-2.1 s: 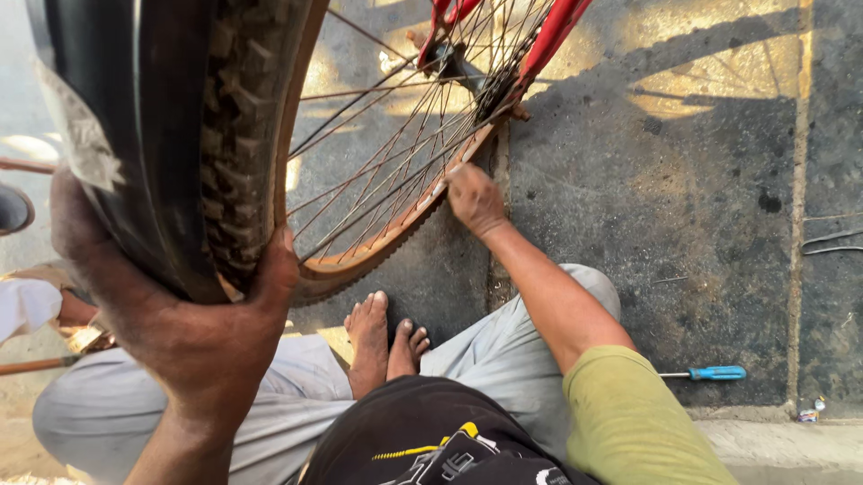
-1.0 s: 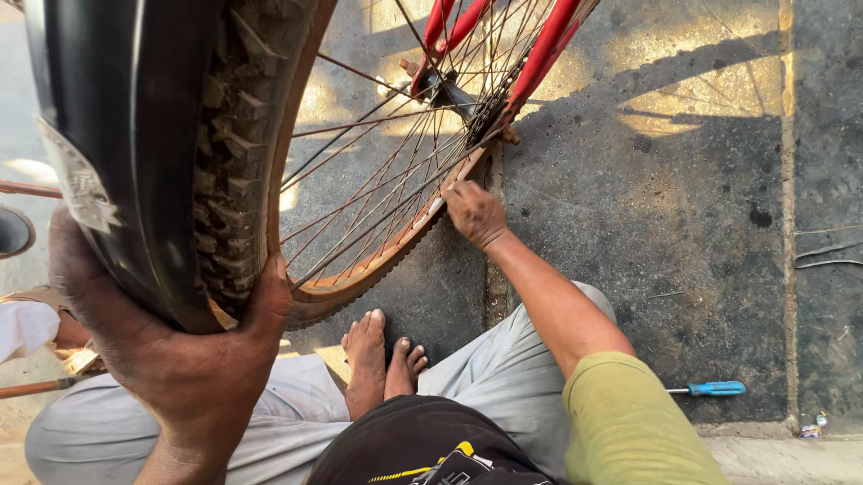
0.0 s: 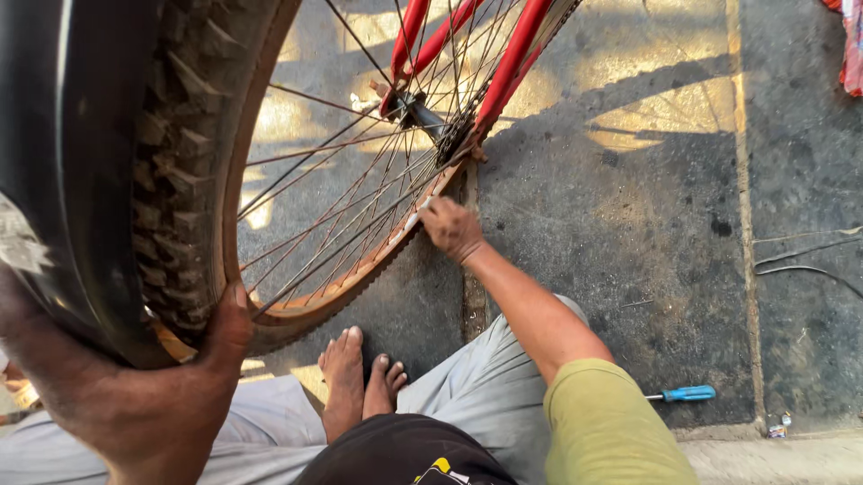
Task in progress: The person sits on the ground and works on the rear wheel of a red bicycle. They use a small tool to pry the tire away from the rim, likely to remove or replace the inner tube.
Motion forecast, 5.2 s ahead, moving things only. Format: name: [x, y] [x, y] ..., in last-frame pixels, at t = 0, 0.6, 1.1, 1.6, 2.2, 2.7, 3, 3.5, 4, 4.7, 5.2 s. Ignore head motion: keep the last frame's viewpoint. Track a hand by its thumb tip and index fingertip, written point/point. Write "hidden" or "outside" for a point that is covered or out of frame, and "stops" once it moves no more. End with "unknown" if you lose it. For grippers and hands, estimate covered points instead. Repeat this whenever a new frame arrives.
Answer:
red bicycle with rusty rear wheel: [407, 108] [405, 111] [414, 115] [411, 133] [398, 140] [396, 143] [392, 141] [404, 137] [400, 130] [407, 131] [392, 133]
small metal tool: [425, 205] [439, 195] [430, 218] [422, 234] [417, 240] [413, 238] [416, 238] [418, 236] [405, 248] [408, 239] hidden
left hand: [232, 314]/[23, 289] [241, 296]/[53, 271] [253, 282]/[69, 257] [258, 277]/[86, 253] [258, 272]/[85, 252] [262, 267]/[85, 248] [261, 272]/[86, 254] [262, 269]/[86, 248] [252, 269]/[78, 253] [258, 270]/[86, 248] [252, 270]/[70, 248]
right hand: [423, 211]/[425, 214] [434, 198]/[437, 200] [421, 226]/[424, 226] [413, 242]/[415, 241] [408, 244]/[411, 245] [404, 245]/[407, 250] [408, 243]/[408, 247] [405, 238]/[407, 242] [402, 250]/[400, 246] [407, 244]/[409, 240] [413, 244]/[412, 240]

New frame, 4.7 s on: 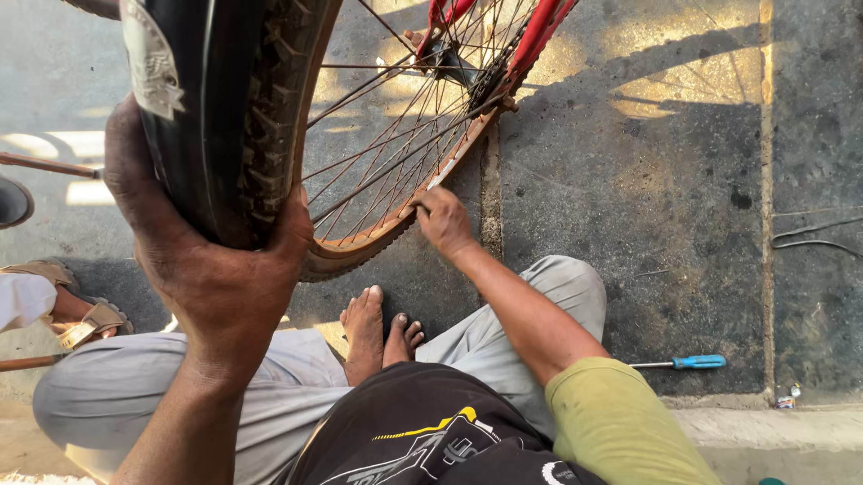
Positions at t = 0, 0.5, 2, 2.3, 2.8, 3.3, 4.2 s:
red bicycle with rusty rear wheel: [442, 57] [429, 56] [423, 95] [430, 92] [439, 67] [446, 59] [453, 51]
small metal tool: [415, 203] hidden hidden hidden [441, 185] [431, 192] [442, 182]
left hand: [287, 201]/[137, 147] [281, 200]/[122, 145] [268, 241]/[105, 135] [273, 224]/[109, 129] [267, 230]/[113, 162] [281, 231]/[126, 186] [294, 225]/[133, 166]
right hand: [415, 208]/[416, 205] [420, 208]/[419, 204] [378, 275]/[374, 263] [414, 256]/[407, 250] [443, 190]/[445, 186] [433, 201]/[429, 191] [442, 189]/[434, 182]

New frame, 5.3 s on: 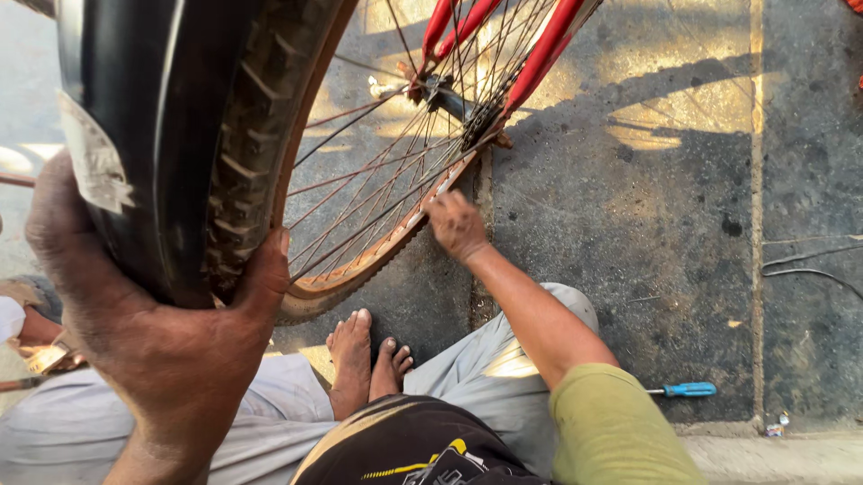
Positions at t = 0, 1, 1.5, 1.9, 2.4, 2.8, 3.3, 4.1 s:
small metal tool: [433, 198] [443, 190] [463, 186] [450, 183] [449, 186] [450, 192] [448, 200] [441, 205]
left hand: [276, 256]/[102, 197] [277, 245]/[108, 188] [275, 240]/[98, 188] [280, 239]/[110, 179] [284, 235]/[114, 170] [284, 240]/[117, 180] [286, 236]/[122, 184] [277, 244]/[115, 187]
right hand: [435, 209]/[427, 205] [439, 203]/[432, 201] [458, 189]/[461, 185] [447, 187]/[450, 188] [447, 190]/[449, 189] [445, 198]/[448, 197] [439, 202]/[444, 203] [435, 206]/[439, 205]

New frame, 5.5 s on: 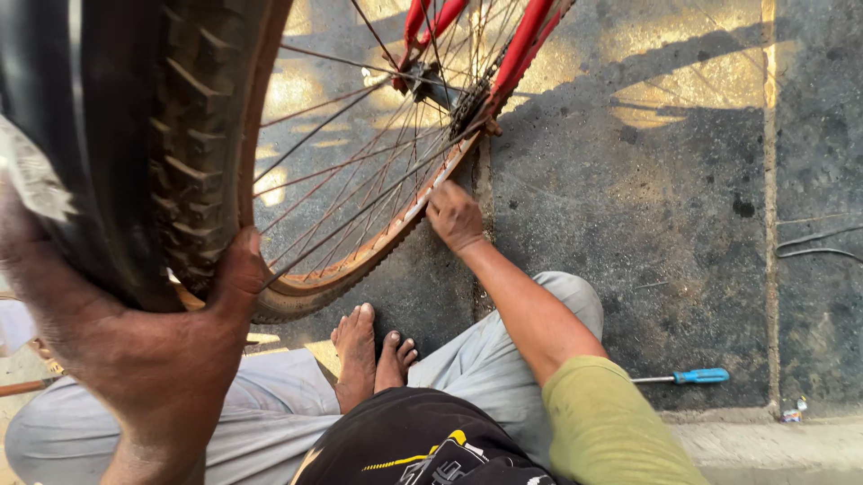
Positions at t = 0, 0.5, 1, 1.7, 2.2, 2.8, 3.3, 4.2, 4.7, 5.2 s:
red bicycle with rusty rear wheel: [423, 79] [418, 87] [416, 93] [406, 105] [391, 103] [399, 95] [413, 97] [395, 107] [411, 93] [417, 90]
small metal tool: hidden [438, 186] [441, 187] [459, 201] [472, 211] [452, 221] [470, 163] [452, 182] [442, 193] [441, 192]
left hand: [249, 265]/[52, 231] [248, 260]/[65, 216] [259, 248]/[79, 205] [262, 251]/[65, 204] [254, 248]/[46, 202] [252, 241]/[54, 200] [256, 242]/[65, 199] [248, 252]/[23, 194] [251, 257]/[51, 207] [266, 242]/[87, 189]
right hand: [431, 202]/[430, 200] [434, 204]/[431, 202] [435, 209]/[431, 200] [435, 207]/[438, 205] [467, 210]/[472, 203] [448, 224]/[447, 221] [470, 180]/[470, 167] [401, 254]/[393, 248] [433, 195]/[436, 198] [432, 196]/[433, 201]

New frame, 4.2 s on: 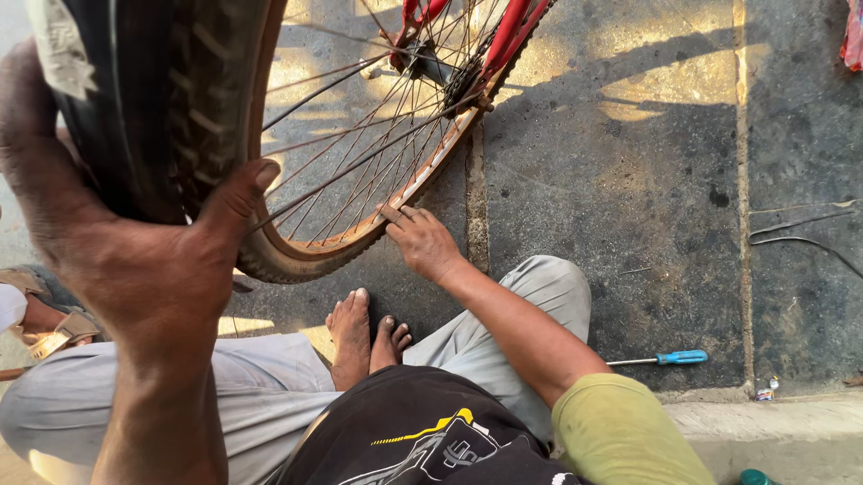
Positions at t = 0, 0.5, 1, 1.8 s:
red bicycle with rusty rear wheel: [418, 59] [433, 48] [439, 45] [430, 47]
left hand: [268, 199]/[73, 108] [270, 205]/[97, 125] [284, 193]/[130, 112] [289, 180]/[128, 111]
right hand: [399, 235]/[391, 229] [431, 179]/[434, 183] stops

